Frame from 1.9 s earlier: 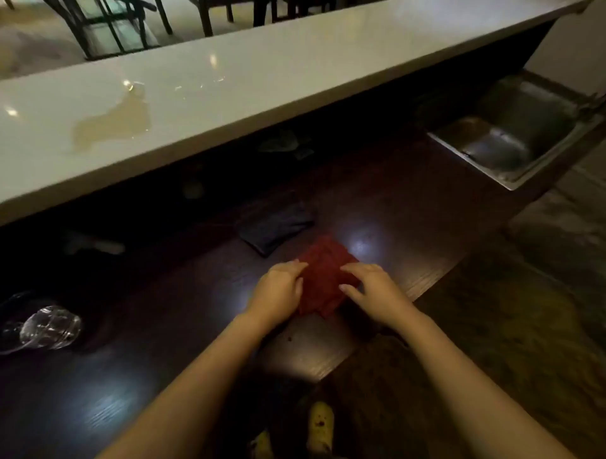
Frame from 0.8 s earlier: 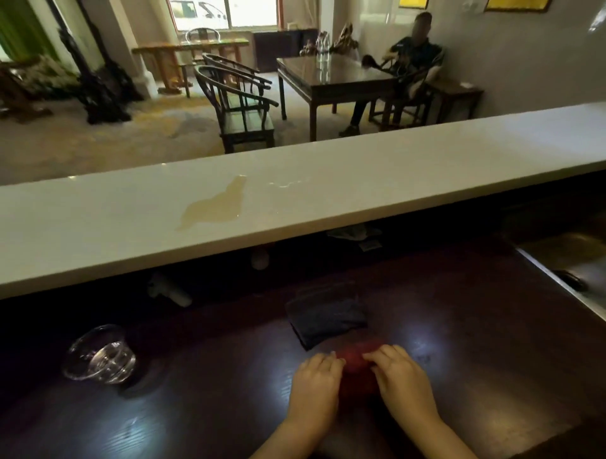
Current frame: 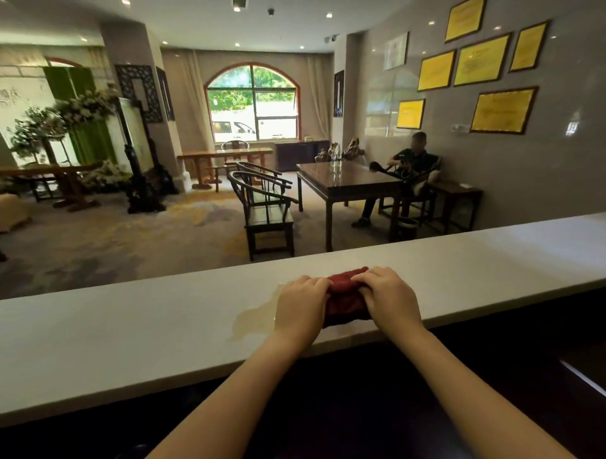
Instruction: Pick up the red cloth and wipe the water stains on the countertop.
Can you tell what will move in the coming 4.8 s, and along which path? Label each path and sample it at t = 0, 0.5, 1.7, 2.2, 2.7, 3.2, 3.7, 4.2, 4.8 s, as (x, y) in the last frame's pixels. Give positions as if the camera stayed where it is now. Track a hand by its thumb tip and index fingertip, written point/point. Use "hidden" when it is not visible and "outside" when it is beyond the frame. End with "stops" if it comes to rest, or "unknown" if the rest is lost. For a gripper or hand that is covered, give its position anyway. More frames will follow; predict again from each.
red cloth: (346, 296) (334, 305) (321, 293) (282, 293) (307, 316) (305, 319) (261, 318) (245, 297) (315, 295)
left hand: (331, 292)/(330, 284) (321, 300)/(319, 286) (179, 327)/(176, 309) stops
right hand: (359, 279)/(353, 272) (323, 304)/(323, 288) (302, 285)/(304, 272) (260, 290)/(260, 277) (286, 316)/(277, 299) (278, 325)/(270, 303) (227, 325)/(226, 301) (216, 304)/(212, 284) (286, 297)/(284, 278)

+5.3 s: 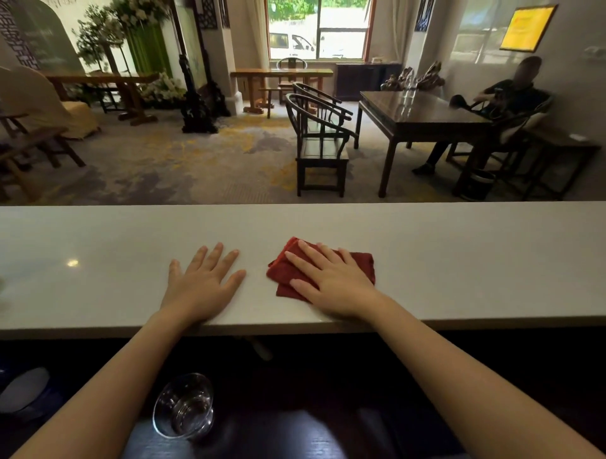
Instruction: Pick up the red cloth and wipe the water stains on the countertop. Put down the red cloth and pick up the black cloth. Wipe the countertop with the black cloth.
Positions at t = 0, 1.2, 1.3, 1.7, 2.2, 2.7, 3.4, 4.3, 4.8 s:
red cloth: (320, 272) (479, 385) (529, 429) outside outside outside hidden hidden hidden
black cloth: (421, 431) (421, 431) (421, 431) (421, 431) (436, 420) (417, 402) (438, 261) (405, 283) (388, 279)
left hand: (240, 269)/(234, 245) (460, 418)/(456, 398) outside/(510, 437) outside outside/(466, 435) (417, 416)/(410, 388) (443, 228)/(444, 224) (348, 274)/(345, 244) (263, 270)/(249, 243)
right hand: (291, 279)/(286, 250) (513, 402)/(499, 378) (566, 450)/(553, 425) outside outside/(496, 442) (446, 414)/(435, 395) (485, 228)/(467, 228) (392, 287)/(381, 259) (366, 282)/(357, 254)

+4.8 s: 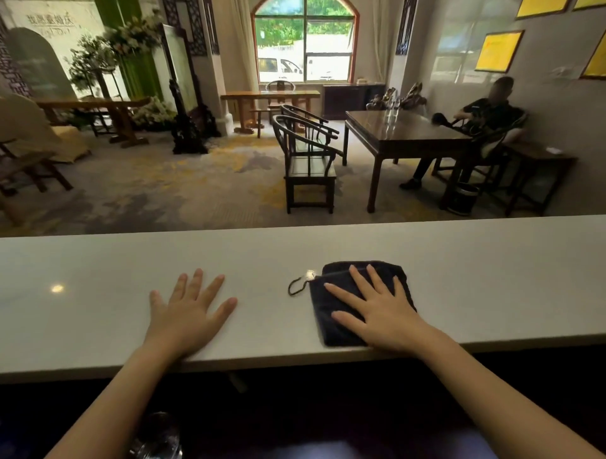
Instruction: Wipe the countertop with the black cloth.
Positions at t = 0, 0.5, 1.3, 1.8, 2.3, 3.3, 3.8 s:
black cloth: (362, 303) (342, 266) (356, 315) (296, 305) (259, 304) (224, 280) (208, 315)
left hand: (231, 299)/(220, 270) (232, 298)/(221, 270) (232, 297)/(219, 271) (235, 298)/(221, 271) (175, 305)/(169, 274) (142, 311)/(143, 277) (195, 317)/(197, 271)
right hand: (335, 309)/(326, 279) (315, 266)/(318, 245) (322, 313)/(325, 283) (261, 312)/(262, 280) (226, 305)/(235, 276) (195, 281)/(208, 259) (204, 332)/(231, 285)

